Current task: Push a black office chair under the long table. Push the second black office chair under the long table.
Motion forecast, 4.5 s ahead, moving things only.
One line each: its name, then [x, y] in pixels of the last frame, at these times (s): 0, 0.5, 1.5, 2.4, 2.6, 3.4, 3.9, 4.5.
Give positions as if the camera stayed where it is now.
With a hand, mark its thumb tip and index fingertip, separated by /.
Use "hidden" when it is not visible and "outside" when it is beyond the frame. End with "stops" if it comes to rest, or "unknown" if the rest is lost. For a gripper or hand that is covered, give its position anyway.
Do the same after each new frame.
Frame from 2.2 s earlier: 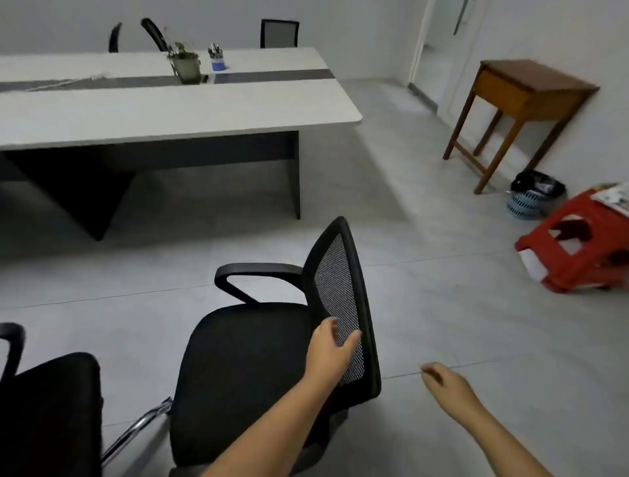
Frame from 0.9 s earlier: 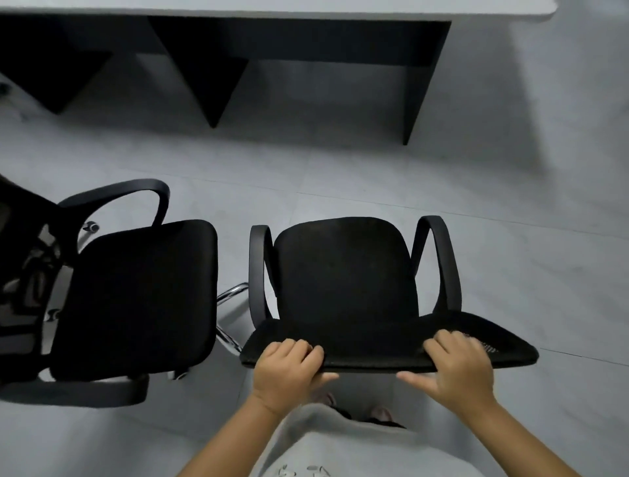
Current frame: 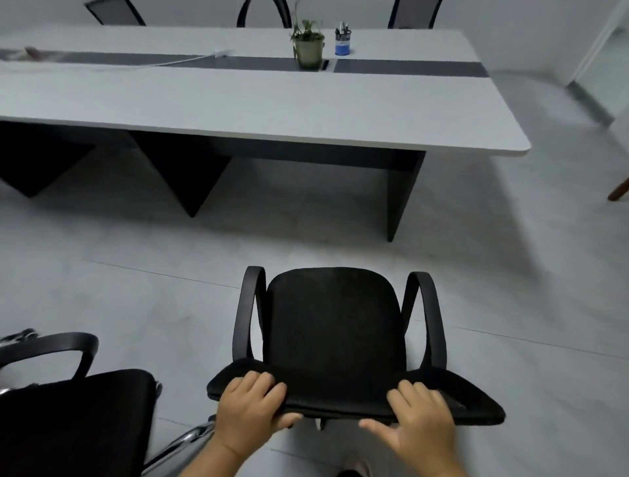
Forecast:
black mesh office chair: [339, 349] [339, 261] [342, 190] [343, 190] [344, 192] [337, 189] stops
left hand: [302, 397]/[277, 388] [320, 260]/[300, 259] [332, 147]/[317, 160] [327, 119]/[317, 136] [327, 122]/[320, 129] [325, 125]/[328, 123] [312, 182]/[302, 182] [449, 369]/[442, 390]
right hand: [359, 406]/[395, 411] [363, 261]/[388, 274] [387, 142]/[395, 161] [375, 124]/[391, 142] [375, 127]/[392, 139] [358, 123]/[361, 126] [336, 151]/[324, 168] [408, 314]/[383, 332]

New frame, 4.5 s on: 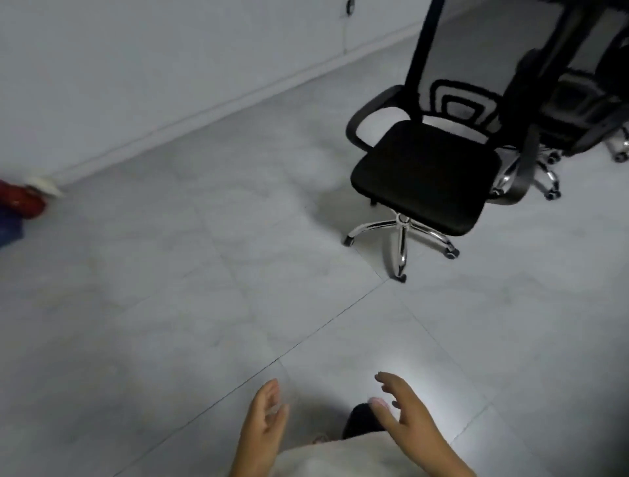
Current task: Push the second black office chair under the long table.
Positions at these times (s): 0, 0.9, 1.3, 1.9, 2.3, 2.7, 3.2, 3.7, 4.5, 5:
black mesh office chair: [442, 157] [442, 157] [442, 157] [442, 157] [442, 157] [442, 157] [442, 157] [442, 157] [412, 176] [408, 194]
left hand: [287, 409]/[283, 383] [204, 147]/[199, 140] [222, 63]/[222, 61] [305, 5]/[306, 5] outside [446, 2]/[451, 3] [513, 14]/[520, 12] outside outside/[517, 10] [516, 5]/[526, 26]
right hand: [356, 406]/[361, 370] [251, 111]/[265, 113] [263, 60]/[267, 51] [343, 14]/[350, 8] outside [452, 19]/[459, 25] [497, 20]/[508, 15] outside outside/[432, 8] [467, 5]/[439, 24]

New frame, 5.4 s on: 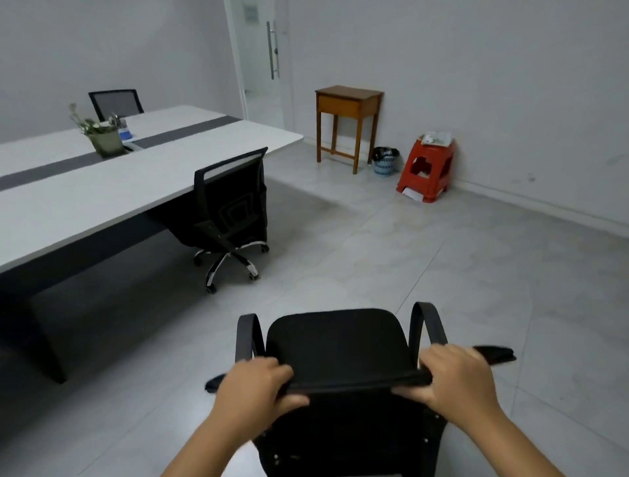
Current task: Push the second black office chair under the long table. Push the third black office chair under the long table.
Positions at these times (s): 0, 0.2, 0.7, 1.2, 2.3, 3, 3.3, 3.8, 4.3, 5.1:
black mesh office chair: [344, 384] [350, 373] [362, 340] [324, 357] [182, 336] [141, 291] [124, 287] [87, 292] [87, 293] [112, 376]
left hand: [314, 393]/[277, 402] [337, 389]/[318, 366] [404, 341]/[381, 353] [389, 338]/[363, 374] [96, 304]/[76, 334] [61, 234]/[48, 261] [40, 223]/[26, 249] outside outside [120, 350]/[109, 354]
right hand: [388, 373]/[431, 381] [416, 372]/[445, 378] [444, 296]/[462, 291] [400, 304]/[418, 285] [157, 276]/[195, 267] [112, 220]/[141, 214] [85, 206]/[115, 203] [27, 198]/[62, 199] [21, 200]/[54, 201] [104, 302]/[91, 312]

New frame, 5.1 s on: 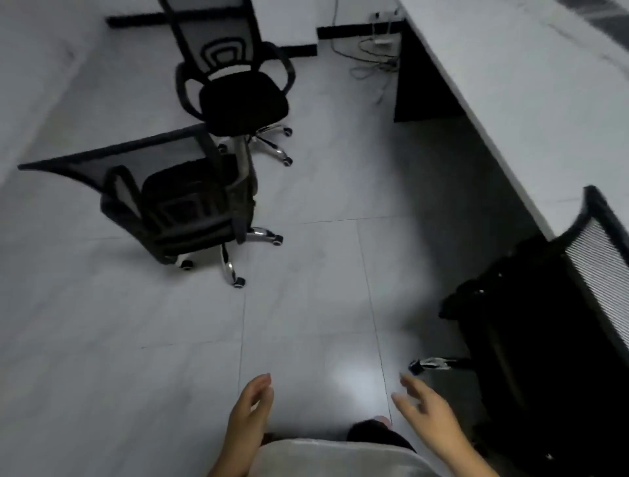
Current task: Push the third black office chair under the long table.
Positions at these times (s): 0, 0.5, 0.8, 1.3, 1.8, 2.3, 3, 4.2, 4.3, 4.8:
black mesh office chair: [185, 197] [185, 197] [185, 197] [185, 197] [180, 192] [164, 188] [198, 180] [326, 174] [339, 172] [407, 155]
left hand: [274, 389]/[276, 376] [35, 472]/[30, 454] [41, 398]/[43, 382] [37, 255]/[31, 243] [63, 148]/[81, 146] [16, 133]/[35, 144] [91, 135]/[96, 136] [281, 102]/[281, 106] [297, 96]/[297, 108] [386, 76]/[379, 96]
right hand: [390, 398]/[395, 373] [119, 411]/[129, 385] [101, 336]/[114, 317] [93, 199]/[107, 188] [105, 132]/[150, 147] [50, 144]/[91, 165] [110, 141]/[145, 165] [295, 129]/[309, 157] [314, 127]/[327, 155] [406, 111]/[416, 141]

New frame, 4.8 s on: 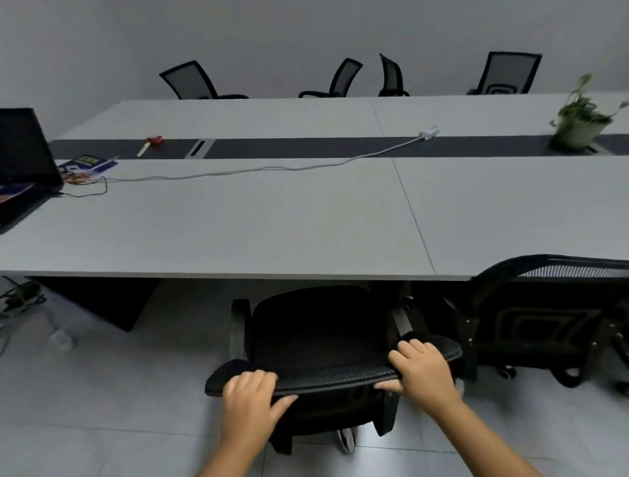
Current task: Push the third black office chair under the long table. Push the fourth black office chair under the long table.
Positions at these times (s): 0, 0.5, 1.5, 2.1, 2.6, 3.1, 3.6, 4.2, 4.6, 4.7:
black mesh office chair: [326, 366] [325, 323] [319, 299] [283, 307] hidden hidden hidden hidden hidden hidden
left hand: [293, 379]/[274, 393] [288, 317]/[271, 317] [273, 273]/[270, 276] outside outside unknown
right hand: [369, 368]/[400, 366] [350, 301]/[376, 304] [333, 277]/[347, 286] [294, 386]/[280, 374] outside unknown

